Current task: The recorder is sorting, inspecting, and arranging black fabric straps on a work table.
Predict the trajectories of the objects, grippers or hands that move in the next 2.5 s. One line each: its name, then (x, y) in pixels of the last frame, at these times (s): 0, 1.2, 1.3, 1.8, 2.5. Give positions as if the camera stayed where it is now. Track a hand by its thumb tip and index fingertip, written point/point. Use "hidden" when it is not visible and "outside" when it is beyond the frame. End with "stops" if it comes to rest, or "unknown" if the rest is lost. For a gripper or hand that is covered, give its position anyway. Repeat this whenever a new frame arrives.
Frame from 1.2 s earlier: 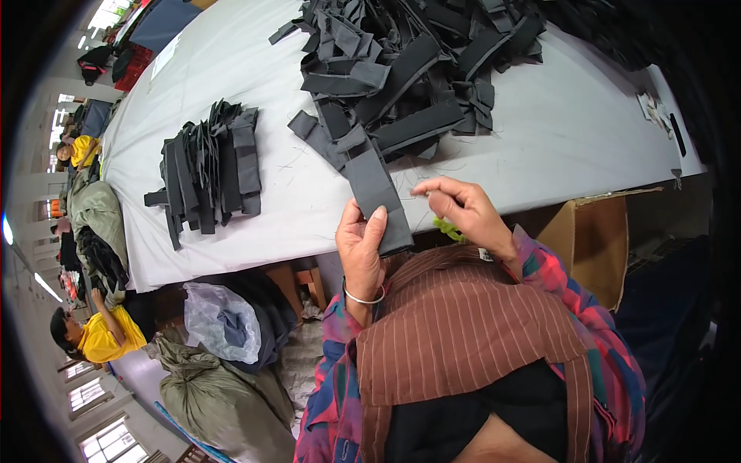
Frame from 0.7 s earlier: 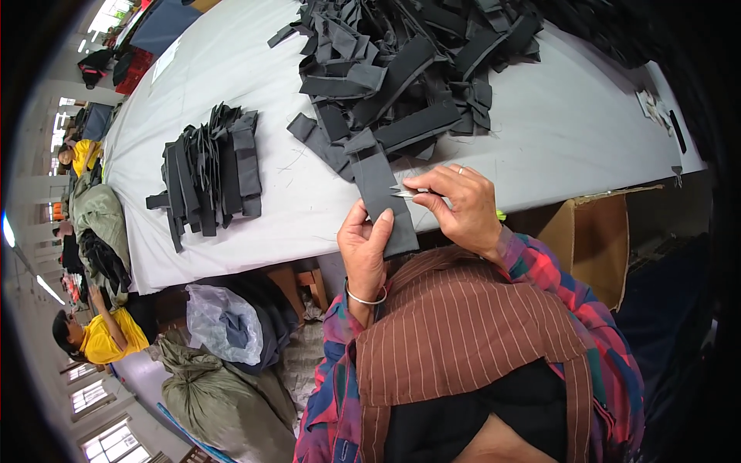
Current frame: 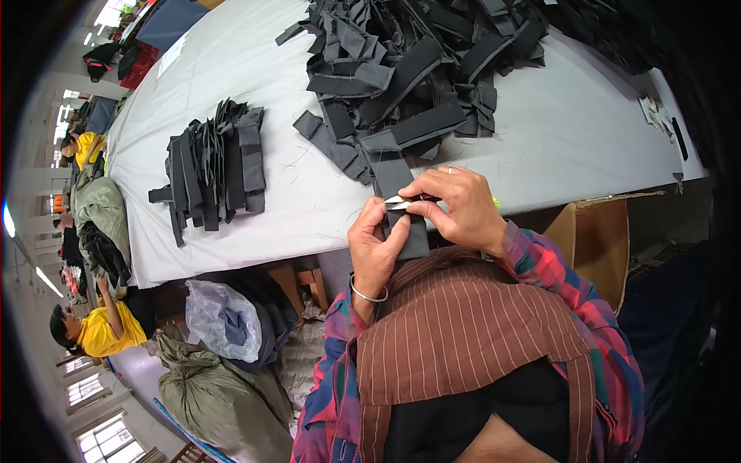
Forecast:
small metal thread snips: (412, 200) (421, 207) (422, 207) (421, 210) (464, 162)
left hand: (406, 220)/(400, 214) (410, 232)/(409, 224) (410, 230)/(410, 219) (408, 227)/(410, 212) (361, 236)/(378, 211)
right hand: (414, 206)/(412, 193) (422, 216)/(419, 201) (421, 215)/(417, 200) (420, 216)/(421, 206) (439, 161)/(431, 144)

